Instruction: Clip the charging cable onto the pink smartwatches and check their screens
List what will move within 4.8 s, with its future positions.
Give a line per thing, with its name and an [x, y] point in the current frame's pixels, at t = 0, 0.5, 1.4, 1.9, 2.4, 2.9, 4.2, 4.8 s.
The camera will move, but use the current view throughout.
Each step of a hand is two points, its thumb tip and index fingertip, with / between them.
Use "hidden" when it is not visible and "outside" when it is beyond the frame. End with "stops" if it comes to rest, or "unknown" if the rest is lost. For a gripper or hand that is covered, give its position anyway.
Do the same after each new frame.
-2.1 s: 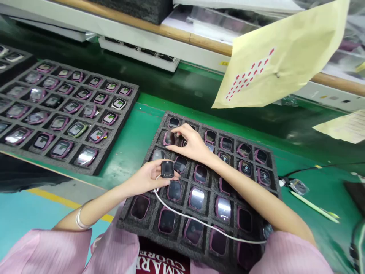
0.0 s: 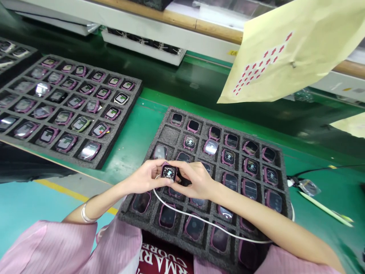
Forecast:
black charging clip with white cable: [168, 175] [166, 171] [161, 178] [160, 181] [162, 182] [162, 182] [163, 182] [174, 181]
pink smartwatch: [168, 173] [172, 169] [171, 135] stops
pink smartwatch: [160, 152] [160, 152] [162, 151] [162, 178] [162, 180] [162, 180] [165, 155] [164, 156]
left hand: [174, 182]/[176, 172] [174, 188]/[177, 165] [167, 190]/[171, 176] [169, 190]/[169, 176] [170, 188]/[169, 178] [170, 189]/[169, 179] [169, 202]/[171, 179] [179, 201]/[181, 177]
right hand: [170, 181]/[168, 164] [171, 178]/[171, 157] [161, 159]/[161, 148] [166, 183]/[161, 170] [164, 187]/[161, 172] [164, 187]/[160, 173] [170, 161]/[172, 149] [181, 172]/[186, 159]

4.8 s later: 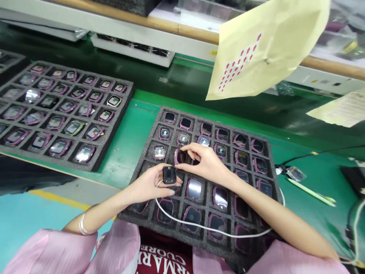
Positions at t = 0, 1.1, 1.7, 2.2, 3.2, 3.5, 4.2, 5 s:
black charging clip with white cable: [169, 175] hidden [171, 183] [169, 184] [171, 179] stops
pink smartwatch: [182, 158] [174, 187] [174, 181] [172, 182] [174, 176] [172, 177] stops
right hand: [177, 166]/[181, 154] [169, 197]/[168, 176] [168, 191]/[170, 173] [171, 198]/[168, 173] [173, 183]/[170, 166] [171, 183]/[169, 166] [168, 187]/[169, 167] [176, 192]/[168, 170]

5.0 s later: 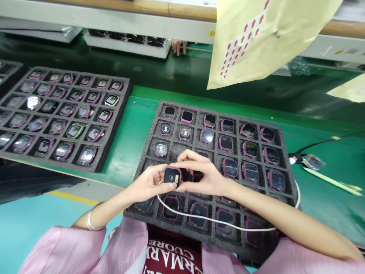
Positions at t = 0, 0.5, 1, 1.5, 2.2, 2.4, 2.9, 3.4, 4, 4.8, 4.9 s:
black charging clip with white cable: [171, 178] [172, 176] [170, 174] [172, 175] [178, 171] [187, 170] stops
pink smartwatch: [172, 177] [173, 174] [175, 171] [173, 173] [179, 170] [188, 168] stops
grey foam tray of watches: [213, 174] [213, 174] [213, 174] [213, 174] [217, 154] [220, 153] stops
left hand: [176, 187]/[180, 176] [179, 182]/[181, 170] [179, 195]/[182, 168] [179, 178]/[180, 169] [187, 174]/[186, 167] [196, 173]/[194, 165] [197, 172]/[197, 164] [196, 174]/[196, 166] [199, 179]/[196, 164] [194, 172]/[192, 166] [195, 172]/[193, 165]
right hand: [178, 190]/[170, 168] [176, 181]/[172, 165] [175, 181]/[173, 160] [175, 182]/[174, 164] [202, 208]/[195, 200] [200, 201]/[199, 179] [187, 179]/[186, 159] [187, 178]/[186, 159] [190, 175]/[188, 157] [189, 172]/[185, 157] [188, 173]/[185, 157]

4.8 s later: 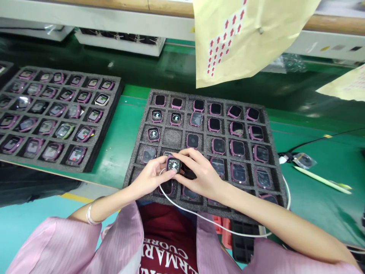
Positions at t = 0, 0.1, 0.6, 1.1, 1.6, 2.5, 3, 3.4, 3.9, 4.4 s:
black charging clip with white cable: [173, 168] [173, 168] [173, 168] [171, 180] [173, 169] [174, 164] [171, 168] [173, 170] stops
pink smartwatch: [174, 165] [174, 165] [174, 166] [172, 177] [174, 166] [175, 138] stops
pink smartwatch: [193, 140] [193, 140] [193, 140] [193, 140] [193, 140] [193, 140] [175, 166] [175, 167] stops
left hand: [179, 170]/[179, 165] [180, 170]/[179, 164] [180, 171]/[181, 163] [175, 183]/[182, 178] [179, 172]/[181, 163] [184, 179]/[181, 169] [185, 178]/[182, 169] [183, 173]/[184, 168] [183, 174]/[184, 170] [182, 175]/[184, 172]
right hand: [175, 171]/[171, 156] [174, 171]/[171, 155] [174, 173]/[170, 155] [179, 182]/[171, 166] [174, 177]/[169, 158] [193, 148]/[195, 135] [178, 173]/[173, 160] [179, 173]/[172, 159] [179, 178]/[172, 159] [176, 180]/[171, 160]

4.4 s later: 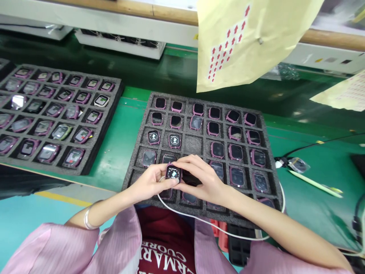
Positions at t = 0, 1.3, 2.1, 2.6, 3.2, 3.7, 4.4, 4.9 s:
black charging clip with white cable: [172, 176] [195, 172] [198, 171] [198, 173] [198, 173] [203, 175] [214, 172] [216, 173]
pink smartwatch: [173, 174] [196, 147] stops
pink smartwatch: [217, 150] [219, 150] [200, 169] [200, 171] [201, 171] [221, 152] stops
pink smartwatch: [236, 152] [236, 152] [236, 152] [236, 152] [236, 152] [236, 152] [219, 173] [213, 171]
left hand: [182, 180]/[184, 176] [204, 194]/[201, 178] [210, 181]/[205, 174] [210, 180]/[210, 173] [212, 181]/[208, 173] [217, 195]/[212, 182] [232, 197]/[223, 176] [228, 182]/[224, 175]
right hand: [176, 184]/[172, 164] [217, 157]/[216, 143] [196, 176]/[198, 163] [196, 179]/[199, 164] [196, 182]/[199, 164] [226, 159]/[227, 146] [226, 181]/[231, 167] [213, 179]/[216, 165]

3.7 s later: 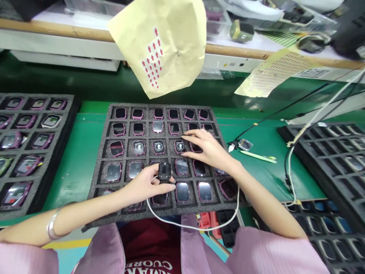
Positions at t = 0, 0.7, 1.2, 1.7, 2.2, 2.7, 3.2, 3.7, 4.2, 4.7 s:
black charging clip with white cable: [164, 171] [174, 166] [174, 167] [173, 168] [171, 167] [171, 167] [173, 167] [173, 169] [173, 170] [176, 175]
pink smartwatch: [196, 147] [180, 165] [175, 165] [174, 165] [175, 165] [174, 164] [174, 165] [174, 167] [174, 167] [177, 173]
left hand: [176, 186]/[174, 176] [188, 184]/[183, 168] [183, 171]/[182, 166] [183, 170]/[182, 167] [182, 176]/[181, 166] [181, 170]/[180, 166] [182, 171]/[181, 169] [181, 172]/[180, 168] [183, 174]/[182, 168] [182, 182]/[180, 182]
right hand: [185, 151]/[184, 139] [183, 171]/[184, 158] [174, 173]/[174, 159] [174, 173]/[174, 159] [176, 172]/[174, 159] [174, 170]/[174, 159] [173, 175]/[174, 158] [173, 176]/[174, 159] [174, 176]/[173, 159] [185, 177]/[178, 164]

